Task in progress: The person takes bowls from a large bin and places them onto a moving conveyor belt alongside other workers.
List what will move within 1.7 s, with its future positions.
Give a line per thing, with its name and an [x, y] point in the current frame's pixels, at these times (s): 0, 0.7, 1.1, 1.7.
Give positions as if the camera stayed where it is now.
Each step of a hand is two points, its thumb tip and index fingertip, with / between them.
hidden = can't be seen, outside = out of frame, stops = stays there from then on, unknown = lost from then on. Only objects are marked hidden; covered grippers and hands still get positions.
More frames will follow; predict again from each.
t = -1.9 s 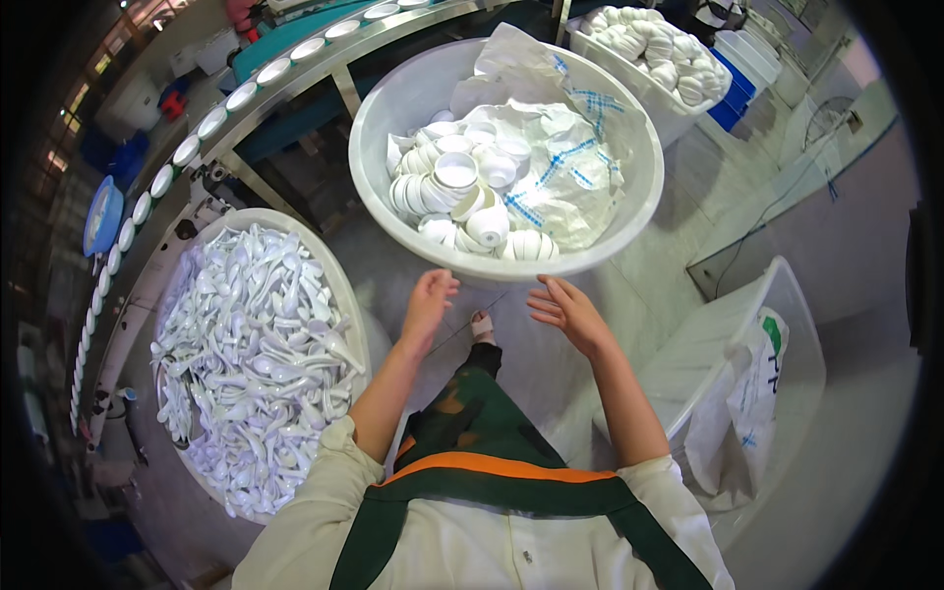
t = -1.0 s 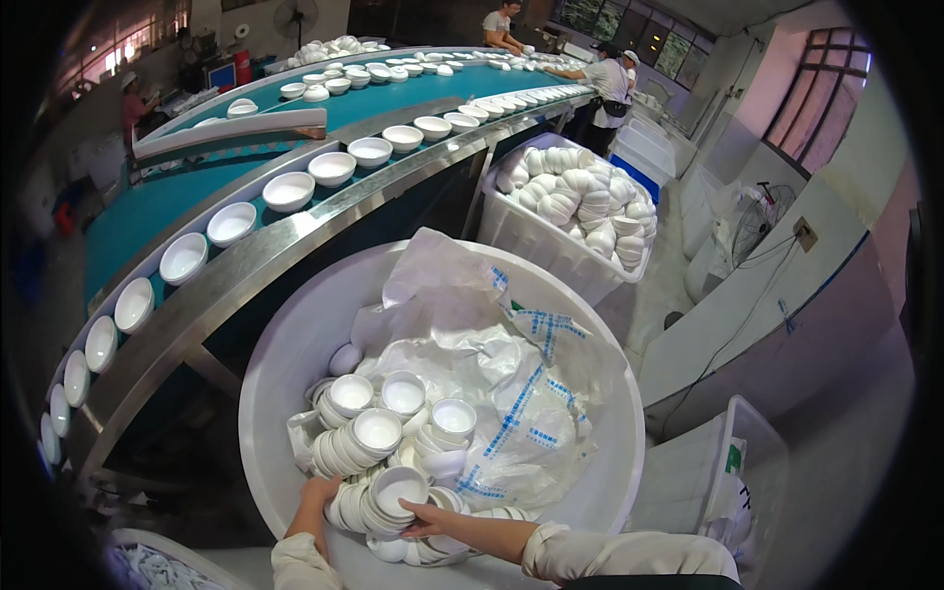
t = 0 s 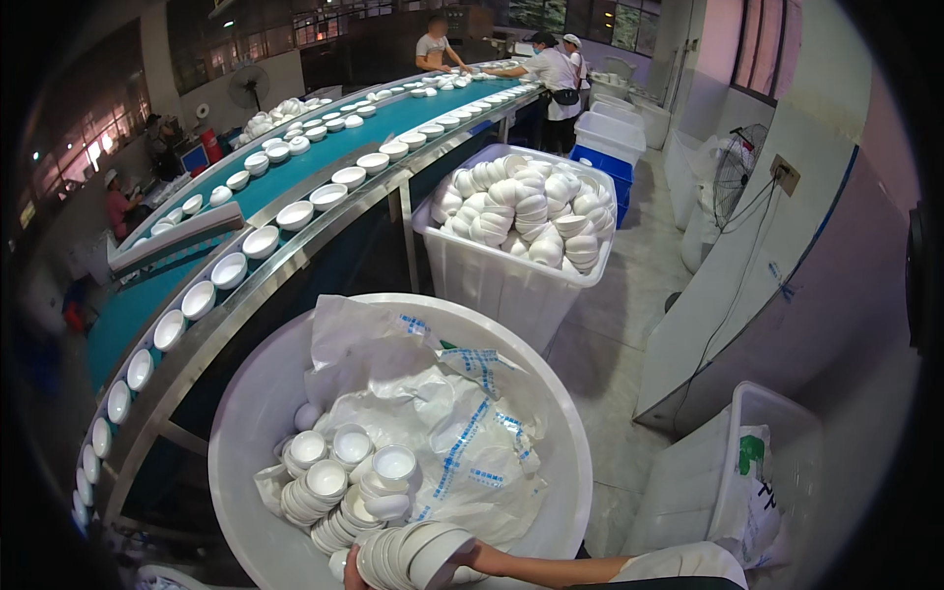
stack of white bowls: [429, 555] [613, 465] [614, 349] [581, 251]
stack of white bowls: [382, 558] [579, 483] [591, 351] [561, 248]
left hand: [354, 545]/[374, 543] [540, 482]/[549, 471] [545, 387]/[558, 379] [516, 306]/[524, 298]
right hand: [445, 555]/[438, 536] [599, 472]/[586, 458] [613, 347]/[592, 343] [577, 250]/[557, 249]

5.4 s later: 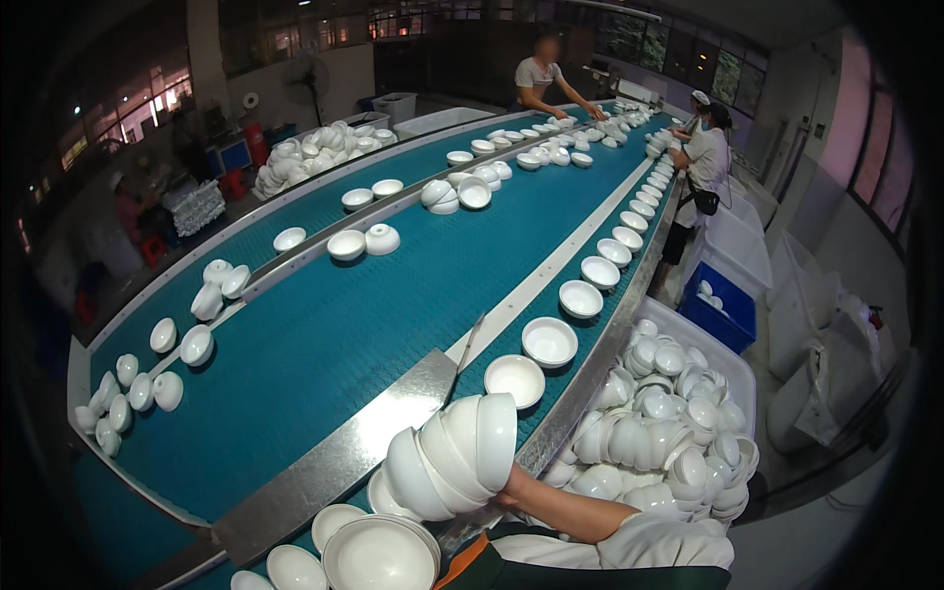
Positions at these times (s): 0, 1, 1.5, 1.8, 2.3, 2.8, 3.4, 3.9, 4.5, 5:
stack of white bowls: [454, 454] [447, 411] [423, 377] [420, 383] [400, 394] [383, 396] stops
stack of white bowls: hidden hidden hidden hidden [334, 498] [345, 488] [357, 493] [438, 430] [529, 288] [553, 276]
white bowl: [493, 440] [480, 397] [435, 364] [422, 374] [394, 387] [377, 390] stops
right hand: [469, 442]/[448, 442] [473, 397]/[455, 393] [432, 363]/[431, 366] [414, 371]/[423, 372] [394, 391]/[407, 364] [345, 497]/[341, 447] [356, 486]/[358, 462] [454, 423]/[441, 415] [537, 284]/[537, 280] [562, 276]/[560, 276]

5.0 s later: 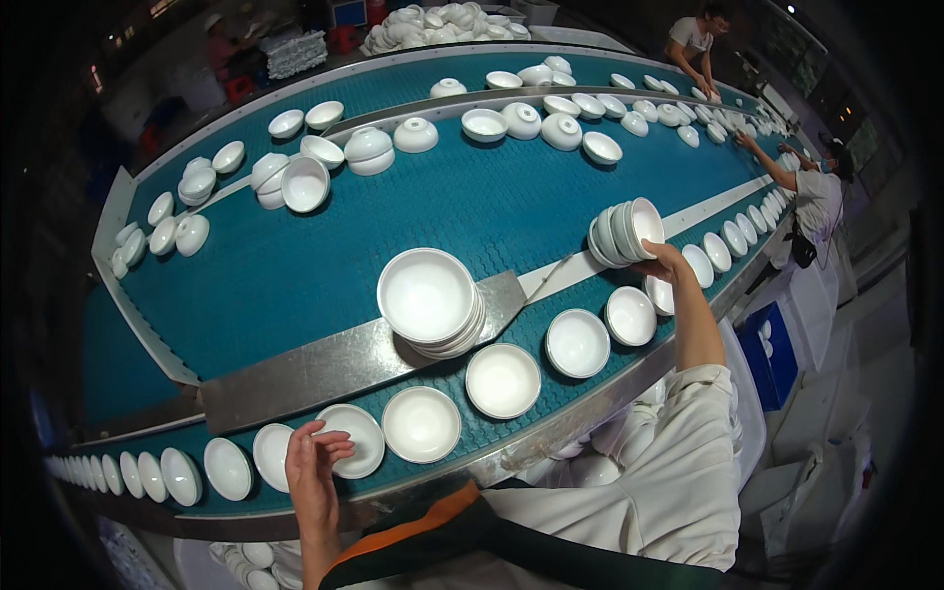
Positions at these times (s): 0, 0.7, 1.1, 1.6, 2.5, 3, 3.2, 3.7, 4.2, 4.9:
stack of white bowls: [625, 233] [632, 228] [663, 229] [672, 215] hidden hidden hidden hidden hidden hidden
stack of white bowls: hidden hidden hidden hidden outside outside outside outside outside [545, 575]
left hand: [305, 435]/[322, 423] [375, 401]/[388, 392] [427, 392]/[438, 386] [492, 388]/[497, 379] [586, 545]/[579, 532] outside outside outside outside outside/[517, 589]
right hand: [638, 237]/[633, 237] [654, 209]/[654, 190] [637, 228]/[636, 217] [662, 223]/[652, 212] [654, 459]/[629, 476] outside outside [443, 586]/[445, 571] outside/[460, 589] [541, 575]/[523, 570]

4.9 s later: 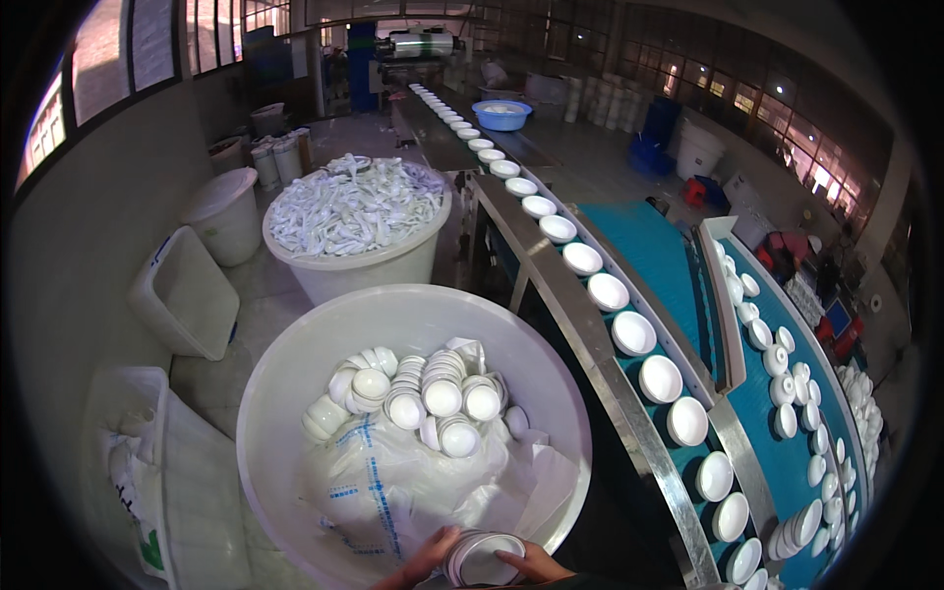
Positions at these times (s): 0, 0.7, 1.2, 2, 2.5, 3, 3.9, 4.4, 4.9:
stack of white bowls: [485, 560] [674, 500] [728, 475] [747, 487] [726, 503] stops
left hand: [460, 533]/[470, 534] [713, 469]/[712, 468] [757, 457]/[746, 465] [748, 529]/[744, 517] [709, 521]/[713, 502] [711, 508]/[718, 498] [719, 555]/[733, 543] [724, 581]/[740, 569] outside
right hand: [498, 554]/[496, 540] [746, 496]/[733, 490] [774, 484]/[764, 484] [799, 504]/[791, 500] outside/[743, 589] outside outside unknown

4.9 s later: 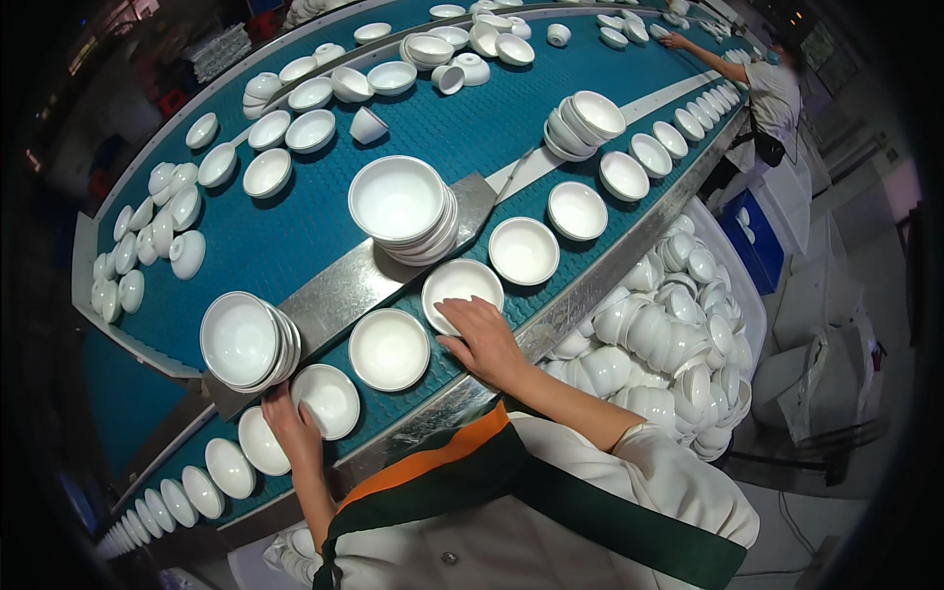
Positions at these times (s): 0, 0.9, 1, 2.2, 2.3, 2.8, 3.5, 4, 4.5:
white bowl: [397, 198] [397, 198] [397, 198] [542, 130] [549, 127] [657, 153] [679, 137] [689, 150] [728, 122]
left hand: [303, 403]/[286, 381] [398, 349]/[381, 320] [411, 342]/[392, 314] [554, 252]/[534, 223] [547, 254]/[531, 226] [614, 208]/[593, 185] [626, 195]/[606, 183] [607, 217]/[594, 191] [637, 187]/[627, 167]
right hand: [442, 343]/[440, 312] [548, 262]/[548, 234] [558, 260]/[557, 237] [567, 141]/[575, 135] [580, 127]/[581, 125] [676, 157]/[670, 155] [672, 148]/[665, 156] [666, 207]/[661, 199] [689, 190]/[683, 177]

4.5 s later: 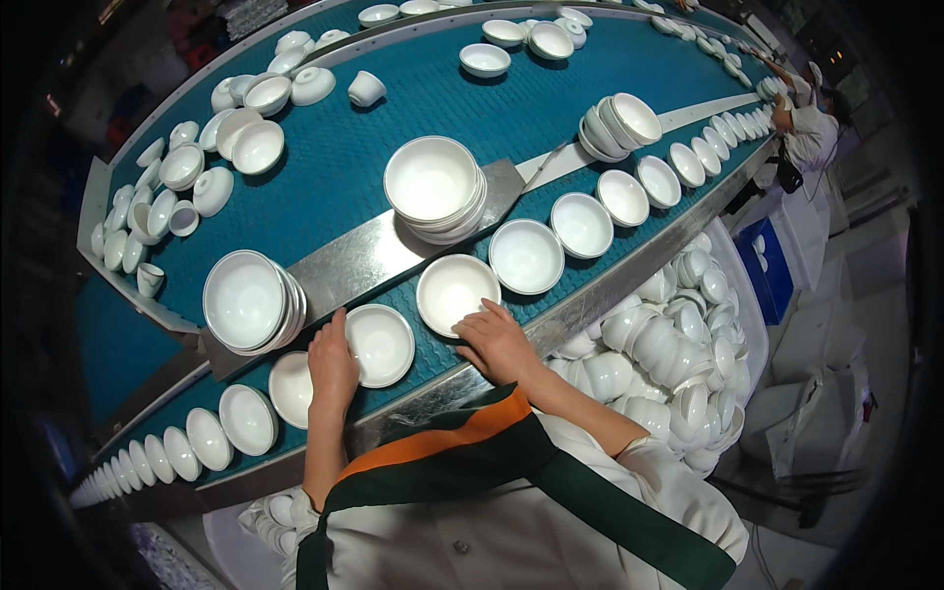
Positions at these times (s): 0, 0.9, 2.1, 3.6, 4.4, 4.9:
left hand: [353, 341]/[344, 312] [499, 266]/[486, 250] [561, 234]/[545, 206] [615, 210]/[604, 176] [627, 201]/[613, 172] [653, 179]/[637, 150]
right hand: [459, 347]/[455, 325] [585, 243]/[575, 231] [642, 209]/[639, 193] [691, 215]/[688, 214] [691, 214]/[688, 215] [711, 200]/[705, 202]

